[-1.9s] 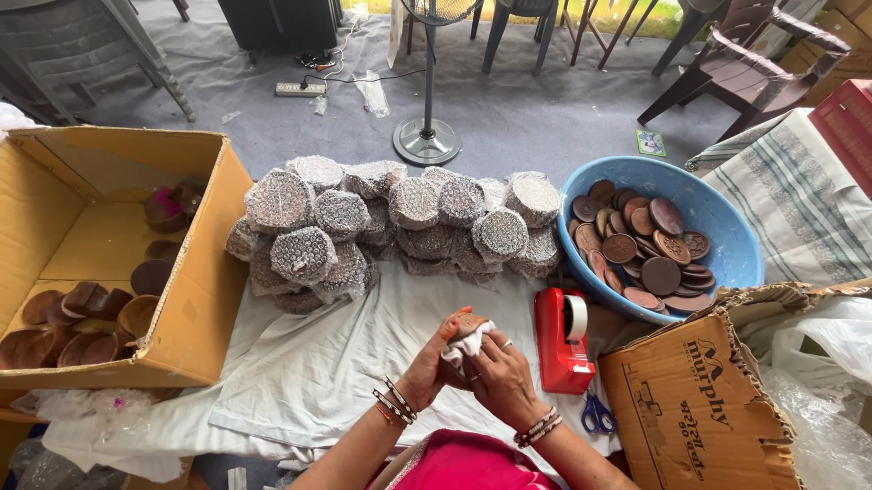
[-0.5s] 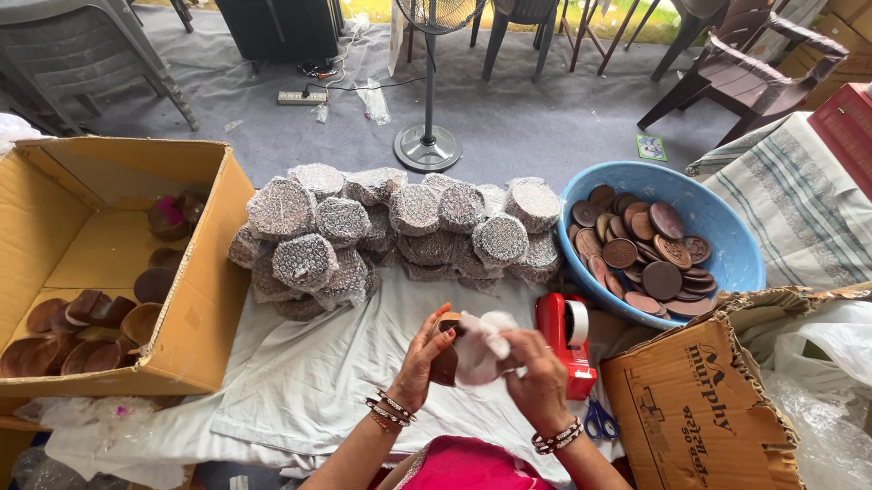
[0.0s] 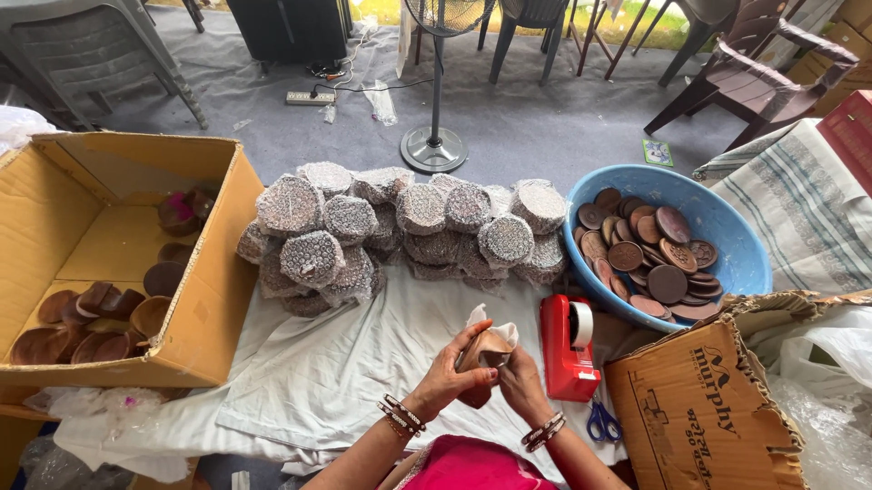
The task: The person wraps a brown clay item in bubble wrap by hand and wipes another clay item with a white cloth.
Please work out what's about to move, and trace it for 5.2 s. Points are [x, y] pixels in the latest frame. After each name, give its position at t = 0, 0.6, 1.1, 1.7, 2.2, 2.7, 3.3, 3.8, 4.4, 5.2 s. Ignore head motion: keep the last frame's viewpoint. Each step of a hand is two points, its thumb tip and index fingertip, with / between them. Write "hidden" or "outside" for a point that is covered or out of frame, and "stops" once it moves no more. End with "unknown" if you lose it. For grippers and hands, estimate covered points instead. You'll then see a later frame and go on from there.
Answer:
brown clay holder: [481, 365] [479, 367] [471, 375] [458, 349] [467, 362] [474, 360] [469, 370] [468, 375] [467, 386] [472, 382]
white wiping cloth: [496, 331] [503, 327] [498, 331] [500, 340] [487, 361] [476, 384] [481, 377] [486, 376] [501, 349] [482, 350]
left hand: [493, 371]/[491, 321] [481, 352]/[483, 330] [476, 352]/[482, 326] [460, 329]/[462, 307] [475, 342]/[479, 319] [474, 349]/[485, 327] [475, 344]/[485, 332] [462, 335]/[483, 342] [444, 327]/[446, 353] [457, 337]/[490, 343]
right hand: [487, 358]/[486, 345] [500, 351]/[504, 333] [500, 353]/[502, 334] [493, 354]/[492, 351] [479, 379]/[480, 359] [470, 384]/[465, 387] [475, 382]/[470, 389] [469, 413]/[467, 391] [509, 374]/[503, 366] [472, 368]/[473, 350]

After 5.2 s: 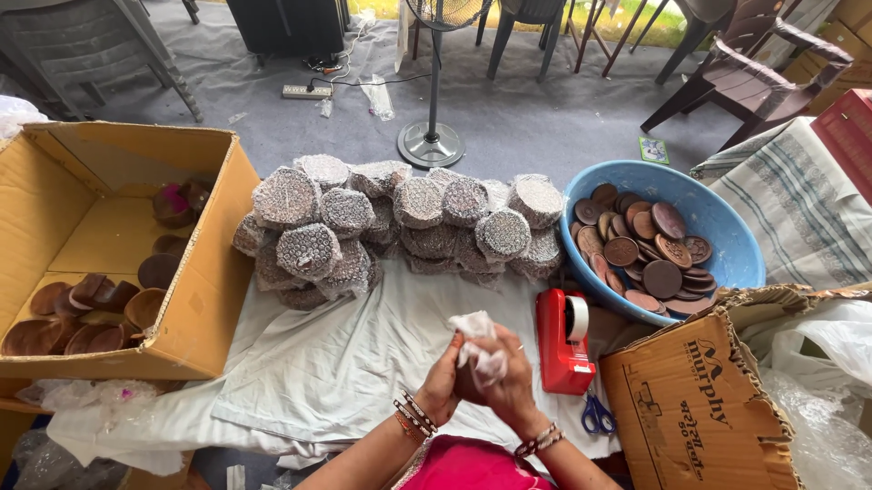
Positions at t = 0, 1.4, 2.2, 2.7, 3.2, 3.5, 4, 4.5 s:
brown clay holder: [469, 377] [465, 381] [465, 331] [443, 318] [480, 347] [481, 339] [468, 379] [487, 360]
white wiping cloth: [480, 344] [468, 347] [481, 377] [489, 358] [502, 362] [500, 374] [465, 349] [506, 375]
left hand: [455, 332]/[487, 338] [495, 401]/[493, 371] [486, 360]/[485, 349] [449, 330]/[454, 318] [488, 370]/[495, 364] [484, 371]/[485, 348] [488, 406]/[496, 366] [485, 401]/[496, 350]
right hand: [469, 362]/[471, 345] [472, 373]/[464, 347] [489, 351]/[469, 351] [485, 357]/[482, 345] [505, 324]/[493, 331] [517, 324]/[485, 323] [468, 371]/[471, 346] [524, 326]/[489, 328]

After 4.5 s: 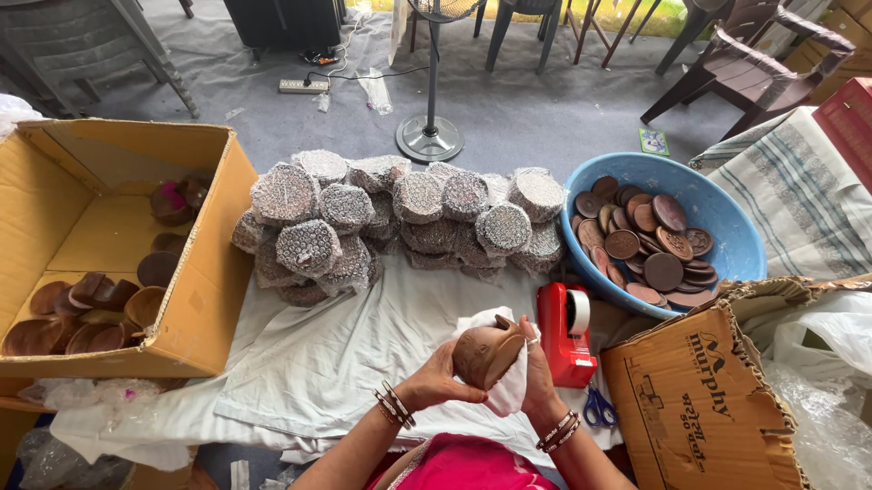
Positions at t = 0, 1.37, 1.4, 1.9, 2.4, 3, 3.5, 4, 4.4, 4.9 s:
brown clay holder: [488, 355] [440, 340] [438, 339] [442, 346] [464, 369] [463, 359] [443, 348] [425, 332] [416, 338] [413, 332]
white wiping cloth: [507, 370] [510, 351] [510, 349] [495, 371] [471, 371] [465, 401] [444, 378] [427, 363] [413, 363] [418, 361]
left hand: [487, 397]/[497, 345] [431, 318]/[437, 300] [427, 315]/[433, 298] [433, 321]/[444, 308] [463, 337]/[484, 342] [464, 349]/[467, 332] [443, 332]/[451, 322] [417, 314]/[442, 310] [413, 321]/[434, 314] [405, 312]/[430, 311]
right hand: [524, 321]/[490, 324] [490, 350]/[502, 342] [495, 344]/[509, 337] [502, 397]/[491, 376] [478, 385]/[473, 367] [471, 395]/[452, 383] [450, 373]/[444, 343] [429, 355]/[426, 331] [424, 365]/[423, 338] [419, 353]/[411, 336]

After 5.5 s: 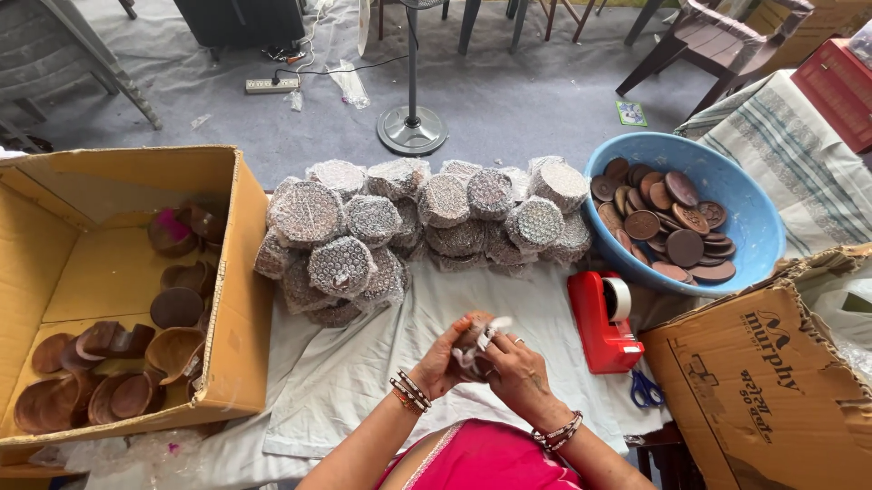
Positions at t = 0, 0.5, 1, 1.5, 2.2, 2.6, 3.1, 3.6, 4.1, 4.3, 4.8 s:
brown clay holder: [471, 343] [482, 343] [492, 348] [497, 335] [500, 351] [493, 355] [492, 349] [494, 347] [491, 353] [483, 342] [491, 350]
white wiping cloth: [477, 347] [483, 371] [490, 373] [501, 368] [510, 318] [500, 305] [512, 324] [511, 319] [505, 309] [519, 317] [515, 325]
left hand: [463, 316]/[492, 326] [474, 323]/[495, 320] [492, 327]/[508, 328] [491, 318]/[512, 315] [502, 340]/[499, 312] [500, 337]/[505, 320] [497, 341]/[500, 306] [503, 343]/[500, 309] [496, 332]/[502, 316] [481, 325]/[493, 311] [498, 338]/[500, 312]
right hand: [488, 365]/[475, 351] [489, 360]/[477, 349] [498, 375]/[487, 353] [518, 358]/[505, 345] [512, 347]/[506, 331] [507, 347]/[507, 318] [512, 342]/[507, 321] [509, 344]/[507, 327] [507, 338]/[512, 313] [526, 335]/[529, 309] [514, 337]/[514, 321]

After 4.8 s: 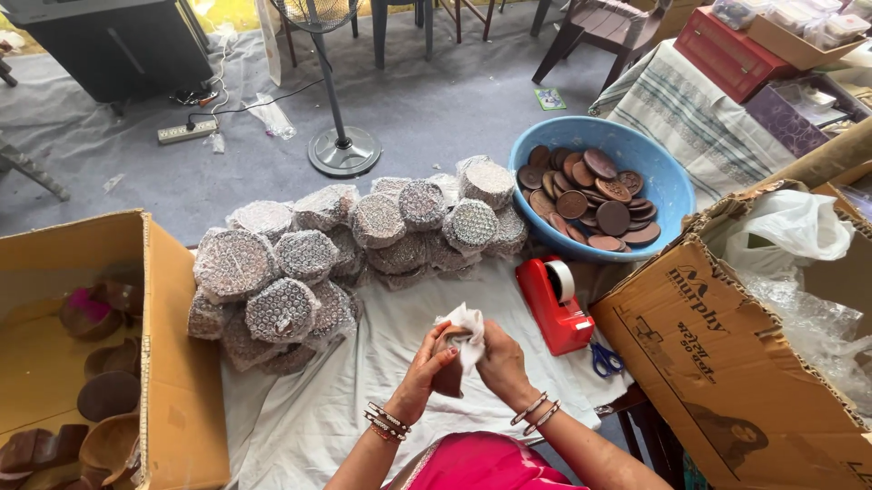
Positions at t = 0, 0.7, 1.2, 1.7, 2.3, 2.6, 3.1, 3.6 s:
brown clay holder: [448, 362] [431, 349] [448, 349] [448, 343] [445, 349] [437, 344] [447, 350] [427, 345]
white wiping cloth: [467, 332] [458, 334] [449, 366] [450, 368] [447, 373] [491, 317] [444, 363] [470, 336]
left hand: [452, 350]/[451, 322] [421, 331]/[434, 319] [438, 337]/[448, 321] [435, 336]/[446, 315] [439, 340]/[446, 324] [411, 321]/[440, 316] [429, 330]/[457, 325] [412, 328]/[430, 314]
right hand: [468, 344]/[465, 328] [463, 348]/[473, 328] [447, 369]/[454, 344] [448, 367]/[442, 363] [443, 374]/[446, 369] [504, 321]/[488, 310] [446, 366]/[444, 339] [479, 347]/[463, 328]

